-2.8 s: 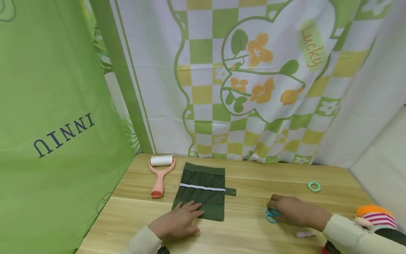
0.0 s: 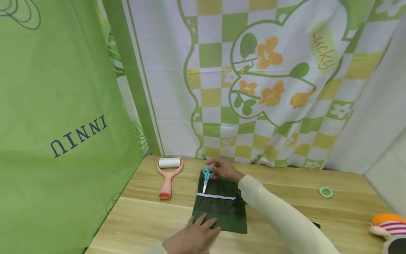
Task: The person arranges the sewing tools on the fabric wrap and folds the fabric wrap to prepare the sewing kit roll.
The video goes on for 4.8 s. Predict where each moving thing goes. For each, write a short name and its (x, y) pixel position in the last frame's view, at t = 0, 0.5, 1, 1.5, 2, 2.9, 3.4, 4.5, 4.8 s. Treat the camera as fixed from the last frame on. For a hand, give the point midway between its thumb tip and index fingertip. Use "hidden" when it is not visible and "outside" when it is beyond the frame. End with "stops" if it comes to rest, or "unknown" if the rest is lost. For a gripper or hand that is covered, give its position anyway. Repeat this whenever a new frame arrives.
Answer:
blue-handled scissors: (207, 178) (203, 191) (201, 195) (200, 197) (201, 197) (207, 198) stops
white and black thread snips: (315, 224) (315, 224) (315, 224) (315, 224) (315, 224) (315, 224) (299, 221) (301, 217) (299, 214)
left hand: (221, 240) (222, 240) (224, 239) (223, 238) (223, 238) (202, 218) (199, 213) (204, 201) (209, 205)
right hand: (211, 167) (206, 180) (204, 186) (202, 188) (206, 187) (266, 177) (297, 214) (293, 216) (292, 213)

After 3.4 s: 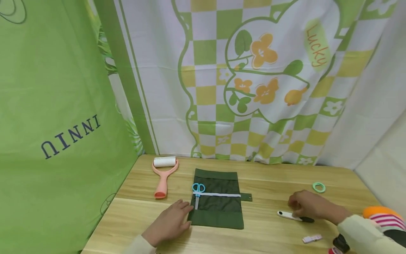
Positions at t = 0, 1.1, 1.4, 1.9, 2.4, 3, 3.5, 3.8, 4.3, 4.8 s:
white and black thread snips: (295, 217) (295, 213) (294, 210) (265, 172) (224, 183) (222, 189) (222, 201) (222, 204) stops
left hand: (195, 212) (201, 199) (206, 203) (210, 194) (207, 200) unknown
right hand: (292, 210) (288, 212) (287, 209) (258, 162) (223, 172) (222, 178) (223, 190) (224, 193) (237, 182) (296, 202)

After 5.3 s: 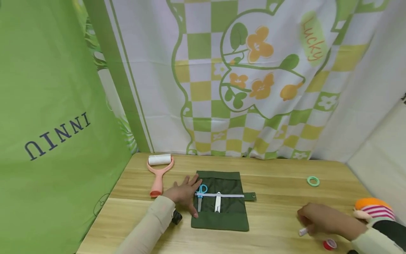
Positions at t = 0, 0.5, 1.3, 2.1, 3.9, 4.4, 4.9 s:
small pale pink case: (306, 230) (300, 221) (233, 182) (227, 194) (224, 196) stops
red thread spool: (330, 245) (330, 245) hidden hidden hidden (323, 237) (302, 210)
right hand: (310, 226) (304, 218) (235, 177) (228, 188) unknown

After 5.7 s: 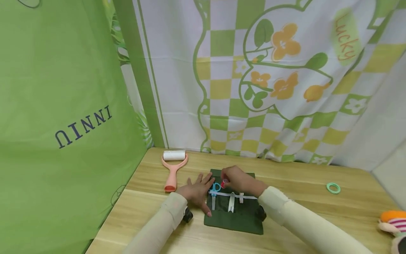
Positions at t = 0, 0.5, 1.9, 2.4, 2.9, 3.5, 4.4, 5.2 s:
dark green fabric wrap: (233, 200) (233, 200) (233, 200) (233, 200) (233, 200) (233, 200) (238, 201) (243, 203)
red thread spool: (224, 184) (226, 187) (225, 191) (224, 191) (227, 190) (226, 194) (261, 213) (261, 213)
right hand: (225, 182) (226, 188) (224, 187) (224, 192) (226, 188) (225, 190) (265, 228) (272, 211)

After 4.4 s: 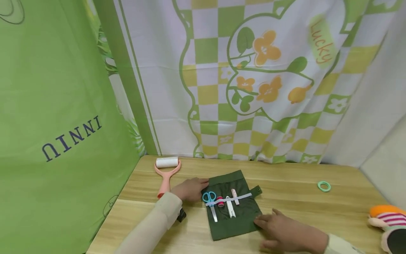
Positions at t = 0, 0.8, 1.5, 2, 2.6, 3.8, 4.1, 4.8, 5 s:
dark green fabric wrap: (231, 204) (236, 205) (235, 205) (237, 204) (236, 205) (236, 203) (237, 201) stops
left hand: (207, 188) (208, 228) (207, 225) (213, 215) (214, 210) (215, 216) (214, 208) (215, 186) (214, 187)
right hand: (257, 230) (263, 212) (267, 224) (269, 215) (269, 211) (270, 216) (272, 210) (265, 190) (264, 189)

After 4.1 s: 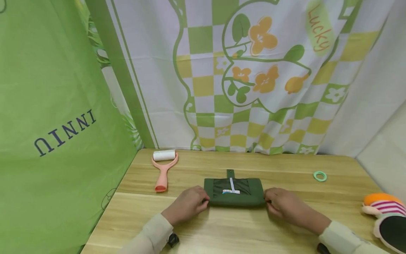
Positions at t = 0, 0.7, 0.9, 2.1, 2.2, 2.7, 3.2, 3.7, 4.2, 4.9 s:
left hand: (211, 200) (212, 179) (212, 180) (230, 184) (233, 186) stops
right hand: (268, 201) (261, 181) (261, 181) (259, 180) (254, 175) (236, 176) (235, 178) (236, 187) (236, 192) (236, 186)

